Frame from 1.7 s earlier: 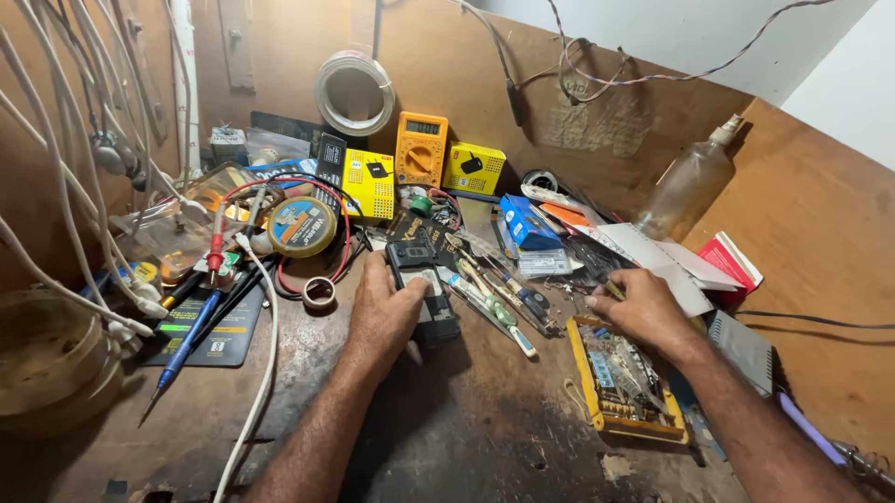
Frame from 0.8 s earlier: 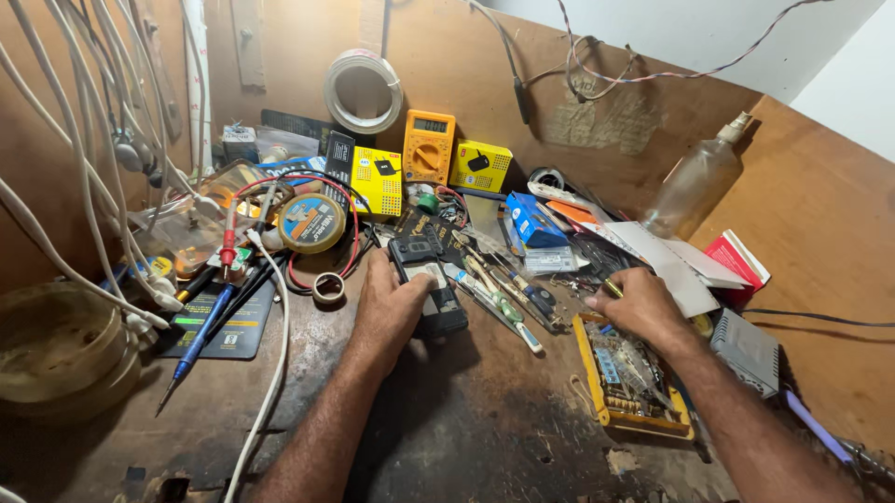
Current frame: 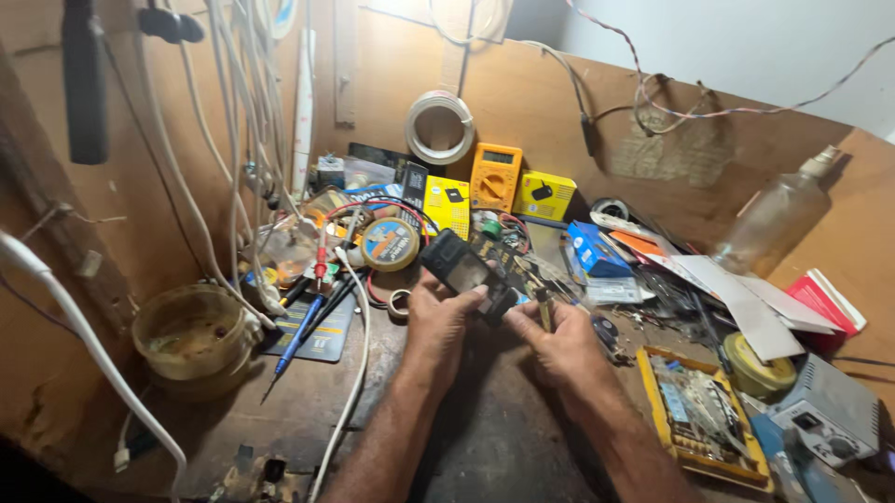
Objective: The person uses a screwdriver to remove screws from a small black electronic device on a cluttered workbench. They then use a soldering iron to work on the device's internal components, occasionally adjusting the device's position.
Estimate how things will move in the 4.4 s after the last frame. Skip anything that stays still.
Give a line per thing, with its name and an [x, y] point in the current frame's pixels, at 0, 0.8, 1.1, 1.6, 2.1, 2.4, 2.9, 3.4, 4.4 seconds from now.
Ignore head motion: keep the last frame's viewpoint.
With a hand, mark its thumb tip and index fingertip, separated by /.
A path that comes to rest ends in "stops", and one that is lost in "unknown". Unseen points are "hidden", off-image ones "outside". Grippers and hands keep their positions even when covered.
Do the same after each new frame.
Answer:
small black phone: [468, 275] [489, 339] [483, 333] [488, 337] [490, 339] [488, 312] [480, 307] [473, 295] [499, 330]
gold precision screwdriver: [545, 313] [545, 295] [538, 269] [521, 269] [523, 271] [548, 284] [532, 292] [548, 283] [538, 270]
left hand: [482, 289]/[468, 258] [503, 302]/[506, 294] [487, 287]/[492, 279] [492, 291]/[495, 280] [495, 291]/[499, 279] [463, 267]/[453, 265] [464, 272]/[445, 265] [470, 282]/[459, 266] [488, 281]/[487, 271]
right hand: [511, 310]/[512, 315] [516, 298]/[517, 299] [509, 265]/[509, 275] [488, 272]/[490, 271] [492, 272]/[494, 272] [515, 283]/[517, 294] [500, 300]/[506, 303] [516, 283]/[518, 288] [505, 269]/[504, 268]

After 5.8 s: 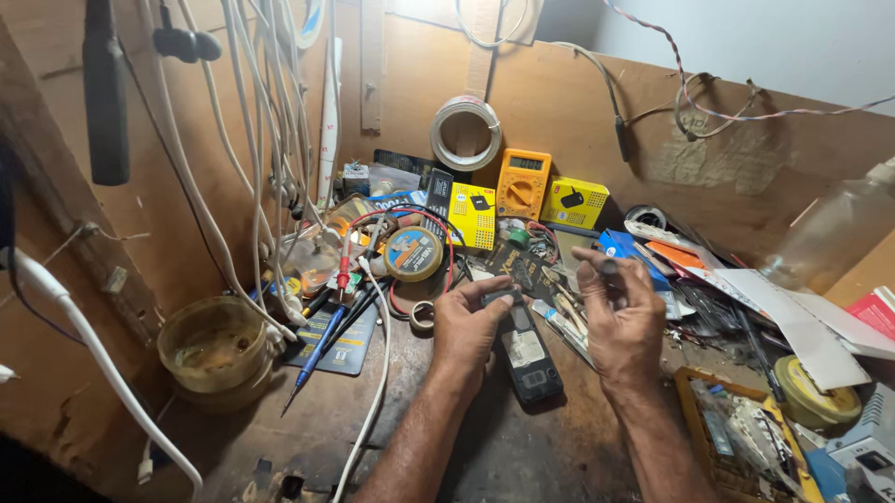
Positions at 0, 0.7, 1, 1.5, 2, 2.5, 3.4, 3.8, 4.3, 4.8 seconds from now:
gold precision screwdriver: [610, 277] [564, 271] [562, 272] [562, 272] [560, 273] [555, 274] [580, 283] [579, 283] [587, 284] [567, 283]
left hand: [510, 298]/[512, 278] [514, 300]/[513, 280] [514, 300]/[514, 280] [513, 300]/[512, 282] [514, 301]/[512, 282] [513, 300]/[511, 280] [517, 291]/[526, 300] [521, 291]/[520, 299] [512, 285]/[506, 282] [496, 276]/[505, 288]
right hand: [581, 264]/[580, 251] [559, 271]/[593, 231] [556, 272]/[586, 234] [551, 272]/[584, 233] [549, 274]/[578, 235] [545, 277]/[574, 239] [580, 273]/[617, 249] [580, 274]/[618, 250] [589, 273]/[633, 253] [565, 276]/[602, 262]

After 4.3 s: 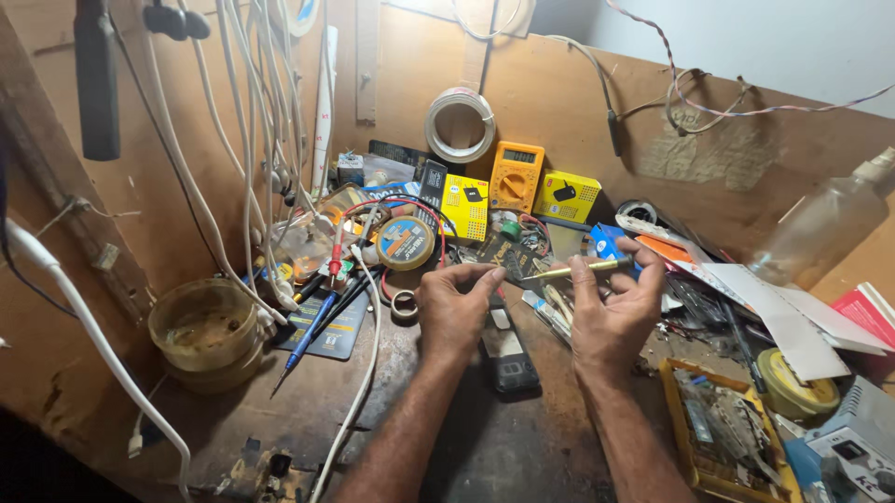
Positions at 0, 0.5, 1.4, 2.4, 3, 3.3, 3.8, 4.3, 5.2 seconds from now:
small black phone: [506, 345] [506, 345] [506, 345] [506, 345] [515, 355] [519, 340] [522, 304] [510, 300] [498, 301]
gold precision screwdriver: [573, 271] [552, 268] [542, 272] [556, 271] [579, 267] [593, 264] [586, 263] [532, 270] [516, 271]
left hand: [500, 272]/[494, 269] [485, 263]/[494, 276] [485, 263]/[494, 282] [473, 253]/[497, 271] [502, 313]/[472, 295] [507, 287]/[485, 278] [491, 281]/[489, 271] [490, 286]/[488, 262] [486, 288]/[483, 266]
right hand: [575, 261]/[619, 242] [550, 262]/[587, 249] [534, 270]/[564, 255] [548, 262]/[585, 246] [582, 256]/[616, 243] [598, 251]/[632, 244] [582, 255]/[621, 237] [529, 268]/[564, 238] [508, 268]/[533, 236]

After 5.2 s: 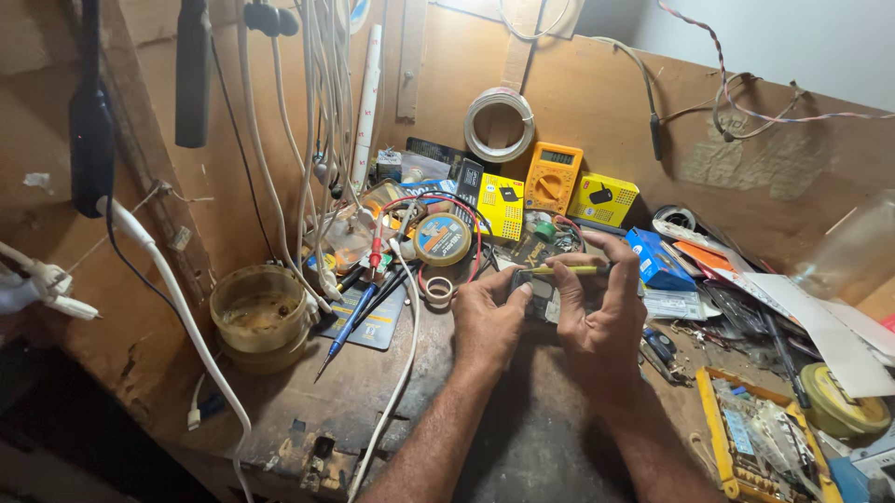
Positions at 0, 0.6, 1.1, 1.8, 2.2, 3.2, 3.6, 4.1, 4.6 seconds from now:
small black phone: [543, 299] [540, 304] [542, 302] [546, 307] [559, 312] [558, 317] stops
gold precision screwdriver: [566, 270] [551, 251] [553, 253] [557, 248] [540, 260] [539, 259] [541, 272] [548, 254] [543, 255]
left hand: [528, 287]/[525, 265] [529, 287]/[518, 267] [528, 288]/[513, 269] [530, 291]/[522, 274] [531, 292]/[518, 273] [528, 292]/[518, 275] [531, 294]/[525, 281] [529, 296]/[527, 287] [531, 294]/[521, 278]
right hand: [558, 267]/[586, 236] [534, 250]/[557, 239] [541, 251]/[558, 237] [535, 249]/[559, 232] [535, 253]/[561, 234] [546, 262]/[555, 244] [544, 257]/[552, 252] stops

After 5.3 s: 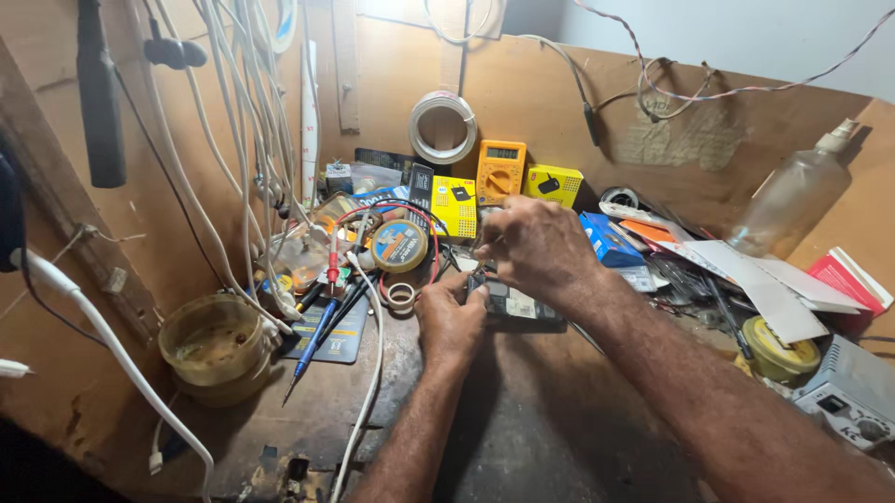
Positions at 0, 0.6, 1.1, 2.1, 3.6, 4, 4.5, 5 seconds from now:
small black phone: [516, 306] [516, 304] [518, 307] [516, 297] hidden [499, 282] stops
gold precision screwdriver: [487, 254] [484, 253] [486, 256] [570, 248] hidden [544, 305] stops
round lid with blue and orange label: [399, 245] [399, 245] [399, 245] [399, 245] [392, 245] [385, 245] [433, 219] [476, 325]
round translucent yellowish container: [214, 341] [214, 341] [214, 341] [214, 341] [225, 332] [229, 333] [281, 353] [456, 333]
left hand: [484, 287]/[478, 274] [485, 285]/[481, 271] [485, 288]/[470, 269] [484, 287]/[470, 277] [284, 363]/[171, 307] [265, 343]/[155, 295] [331, 380]/[225, 327] [489, 359]/[437, 281]
right hand: [481, 255]/[490, 248] [490, 261]/[498, 247] [495, 259]/[498, 254] [557, 245]/[561, 239] [388, 258]/[405, 202] [371, 273]/[383, 221] [411, 235]/[431, 191] [476, 342]/[463, 290]

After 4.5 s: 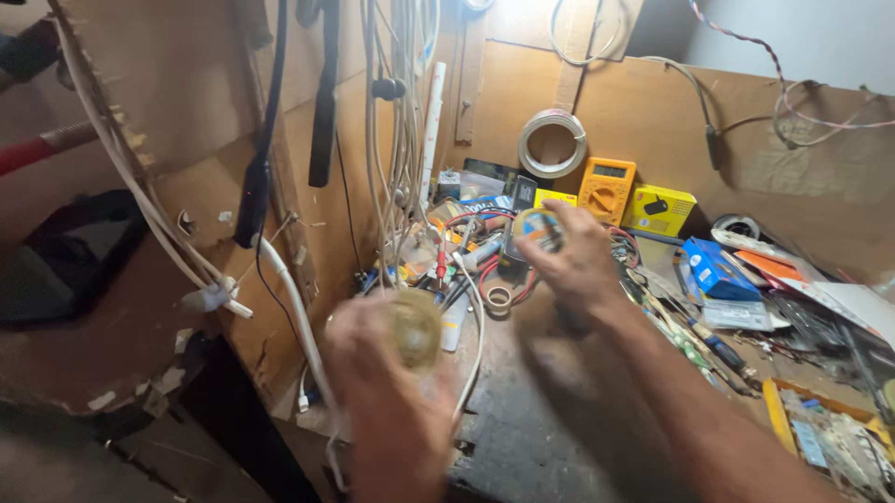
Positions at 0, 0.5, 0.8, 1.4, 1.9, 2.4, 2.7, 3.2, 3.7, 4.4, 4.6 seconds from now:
round lid with blue and orange label: [538, 232] [575, 337] [571, 336] [568, 319] [534, 313] [560, 319] [549, 321] [429, 314] [349, 309] [339, 303] [339, 303]
round translucent yellowish container: [406, 330] [554, 341] [556, 341] [556, 324] [529, 318] [559, 333] [548, 336] [428, 331] [349, 329] [336, 323] [336, 323]
left hand: [447, 359]/[382, 297] [585, 370]/[545, 289] [586, 364]/[552, 292] [529, 296]/[568, 283] [543, 303]/[552, 289] [542, 311]/[557, 305] [531, 312]/[544, 311] [401, 315]/[423, 306] [323, 358]/[299, 331] [405, 347]/[385, 312] [390, 342]/[368, 307]
right hand: [519, 244]/[542, 206] [575, 351]/[567, 301] [582, 344]/[566, 294] [570, 343]/[565, 286] [548, 353]/[552, 286] [579, 320]/[557, 317] [565, 324]/[547, 325] [428, 364]/[433, 272] [377, 346]/[399, 279] [499, 272]/[490, 239] [478, 253]/[470, 223]

